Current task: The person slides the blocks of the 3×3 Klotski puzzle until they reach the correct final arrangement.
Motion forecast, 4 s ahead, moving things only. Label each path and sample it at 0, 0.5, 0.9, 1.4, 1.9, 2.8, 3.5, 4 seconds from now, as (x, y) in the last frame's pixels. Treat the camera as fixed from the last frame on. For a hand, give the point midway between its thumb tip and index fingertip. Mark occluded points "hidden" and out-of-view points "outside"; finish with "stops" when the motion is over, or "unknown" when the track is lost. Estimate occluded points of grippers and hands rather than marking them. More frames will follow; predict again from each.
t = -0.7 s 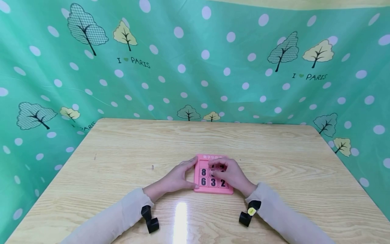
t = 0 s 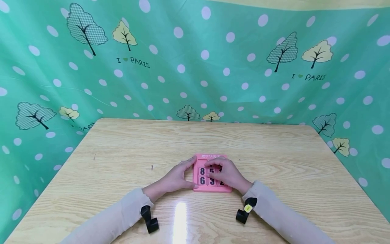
pink number 8 tile: (202, 171) (202, 172) (203, 170) (203, 166) (203, 164) stops
right hand: (202, 171) (203, 171) (203, 170) (203, 166) (203, 165) (204, 162) (207, 175) (206, 181)

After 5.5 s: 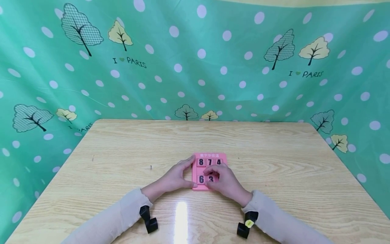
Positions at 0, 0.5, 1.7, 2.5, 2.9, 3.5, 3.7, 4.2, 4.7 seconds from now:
pink number 6 tile: (201, 179) (201, 175) (201, 170) stops
right hand: (202, 181) (203, 178) (202, 171) (205, 173) (211, 178) (216, 183) stops

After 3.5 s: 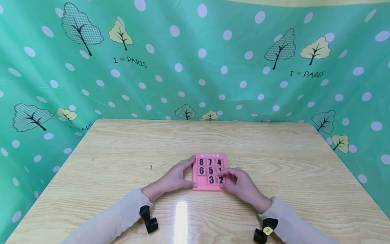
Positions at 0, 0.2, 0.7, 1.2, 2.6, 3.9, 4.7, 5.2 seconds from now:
pink number 3 tile: (211, 180) (211, 180) (211, 180) (211, 180) (209, 180) (202, 180) stops
right hand: (217, 183) (217, 183) (214, 182) (215, 182) (212, 182) (204, 181) (221, 180) (224, 181)

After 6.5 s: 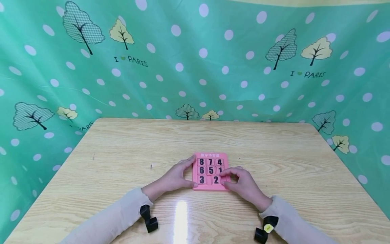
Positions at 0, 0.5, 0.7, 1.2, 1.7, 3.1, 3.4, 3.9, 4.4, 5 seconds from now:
right hand: (220, 182) (219, 181) (218, 181) (217, 182) (215, 182) (223, 172) stops

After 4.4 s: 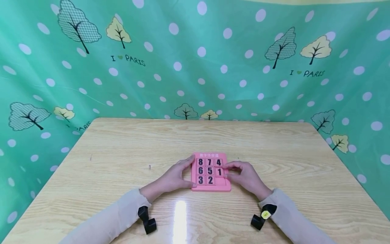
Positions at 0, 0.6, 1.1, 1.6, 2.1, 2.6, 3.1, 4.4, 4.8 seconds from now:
pink number 1 tile: (219, 172) (219, 173) (220, 175) (220, 181) stops
right hand: (222, 173) (221, 175) (222, 177) (222, 181) (222, 181) (219, 173) (220, 168) stops

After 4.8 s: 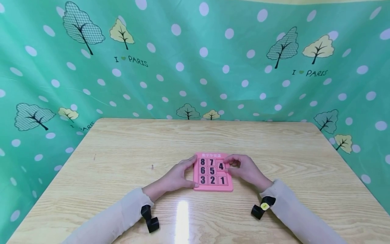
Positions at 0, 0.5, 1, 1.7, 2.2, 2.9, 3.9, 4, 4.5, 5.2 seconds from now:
right hand: (223, 168) (224, 171) (224, 173) (217, 164) (212, 161) (206, 162) (206, 162) (206, 162) (206, 162) (211, 162)

